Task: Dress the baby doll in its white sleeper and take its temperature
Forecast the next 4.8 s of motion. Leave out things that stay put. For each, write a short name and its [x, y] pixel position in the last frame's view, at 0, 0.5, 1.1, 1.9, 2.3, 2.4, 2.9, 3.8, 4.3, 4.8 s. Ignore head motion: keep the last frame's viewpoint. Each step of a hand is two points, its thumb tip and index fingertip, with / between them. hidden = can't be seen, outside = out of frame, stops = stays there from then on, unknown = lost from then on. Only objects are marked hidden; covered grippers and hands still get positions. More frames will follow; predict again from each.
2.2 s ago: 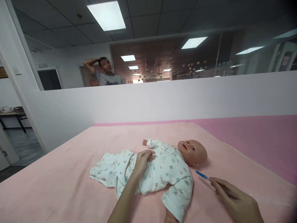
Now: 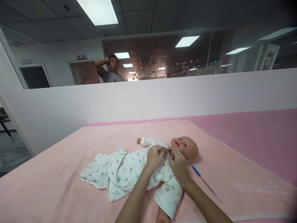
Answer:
white patterned baby sleeper: [139, 168] [142, 172] [142, 175] [143, 175] [143, 174] stops
left hand: [165, 149]/[168, 150] [156, 148]/[158, 150] [153, 154]/[157, 155] [154, 155]/[157, 156] [155, 154]/[157, 156] [156, 154]/[157, 156] [155, 153]/[156, 155] [156, 152]/[157, 155] [142, 160]/[147, 161] [144, 160]/[145, 157]
right hand: [169, 152]/[167, 150] [169, 153]/[166, 152] [156, 156]/[155, 157] [158, 157]/[157, 158] [158, 157]/[158, 159] [159, 157]/[158, 159] [158, 156]/[157, 158] [159, 155]/[158, 155] [149, 164]/[147, 165] [146, 161]/[147, 163]

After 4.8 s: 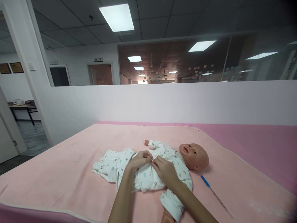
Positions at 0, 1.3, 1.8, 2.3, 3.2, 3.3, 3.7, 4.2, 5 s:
white patterned baby sleeper: [148, 173] [156, 172] [154, 170] [148, 170] stops
left hand: [152, 162]/[153, 159] [175, 155]/[175, 153] [166, 141]/[167, 146] [157, 147]/[159, 142] [157, 151]/[155, 149] [157, 152]/[156, 149] [162, 154]/[158, 146] stops
right hand: [154, 163]/[154, 165] [226, 205]/[226, 206] [172, 150]/[171, 155] [167, 152]/[163, 150] [193, 151]/[190, 148] [203, 147]/[202, 144] [200, 146]/[193, 150] [199, 147]/[194, 143] [200, 146]/[196, 143]

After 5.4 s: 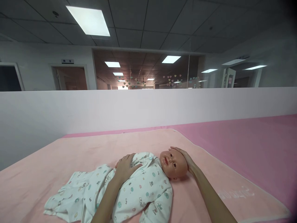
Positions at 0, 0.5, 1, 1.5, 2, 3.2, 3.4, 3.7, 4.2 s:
left hand: [141, 164]/[136, 154] [141, 164]/[136, 154] [141, 163]/[136, 154] [136, 158]/[136, 154] [145, 162]/[146, 164] [146, 158]/[150, 157] [148, 160]/[149, 156] [151, 167]/[153, 162] [145, 162]/[146, 157]
right hand: [174, 148]/[170, 147] [174, 148]/[171, 147] [186, 151]/[182, 150] [165, 164]/[163, 170] [157, 171]/[154, 174] [153, 157]/[151, 156] [163, 152]/[163, 150] [158, 165]/[156, 163] [162, 162]/[162, 160]

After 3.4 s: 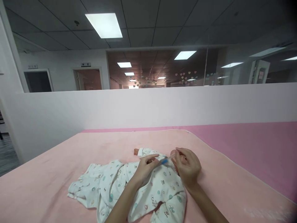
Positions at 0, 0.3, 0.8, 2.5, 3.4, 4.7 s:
glass thermometer with blue end: [171, 160] [167, 164] [165, 161] hidden [208, 203] [208, 203]
left hand: [160, 160]/[161, 156] [164, 167]/[166, 163] [157, 162]/[158, 157] [151, 155]/[155, 154] [166, 160]/[167, 159] [166, 169]/[171, 163]
right hand: [177, 153]/[176, 151] [171, 167]/[170, 165] [176, 163]/[176, 161] unknown

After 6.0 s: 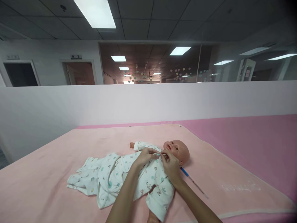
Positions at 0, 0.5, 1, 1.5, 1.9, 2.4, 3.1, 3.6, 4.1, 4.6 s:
white patterned baby sleeper: [141, 175] [141, 174] [141, 175] [135, 176] [133, 179] stops
left hand: [161, 157]/[162, 154] [157, 157]/[161, 154] [156, 154]/[158, 151] [148, 160]/[150, 155] [149, 163]/[150, 158] [148, 162]/[151, 160] [148, 162]/[151, 160] [147, 162]/[149, 160] [147, 160]/[149, 159] [147, 158]/[149, 159]
right hand: [162, 154]/[161, 154] [160, 155]/[159, 155] [160, 156]/[160, 154] [155, 159]/[151, 156] [152, 159]/[150, 159] [152, 157]/[150, 157] [152, 157]/[151, 158] [152, 159]/[150, 159] [152, 158]/[152, 155] [151, 160]/[150, 155]

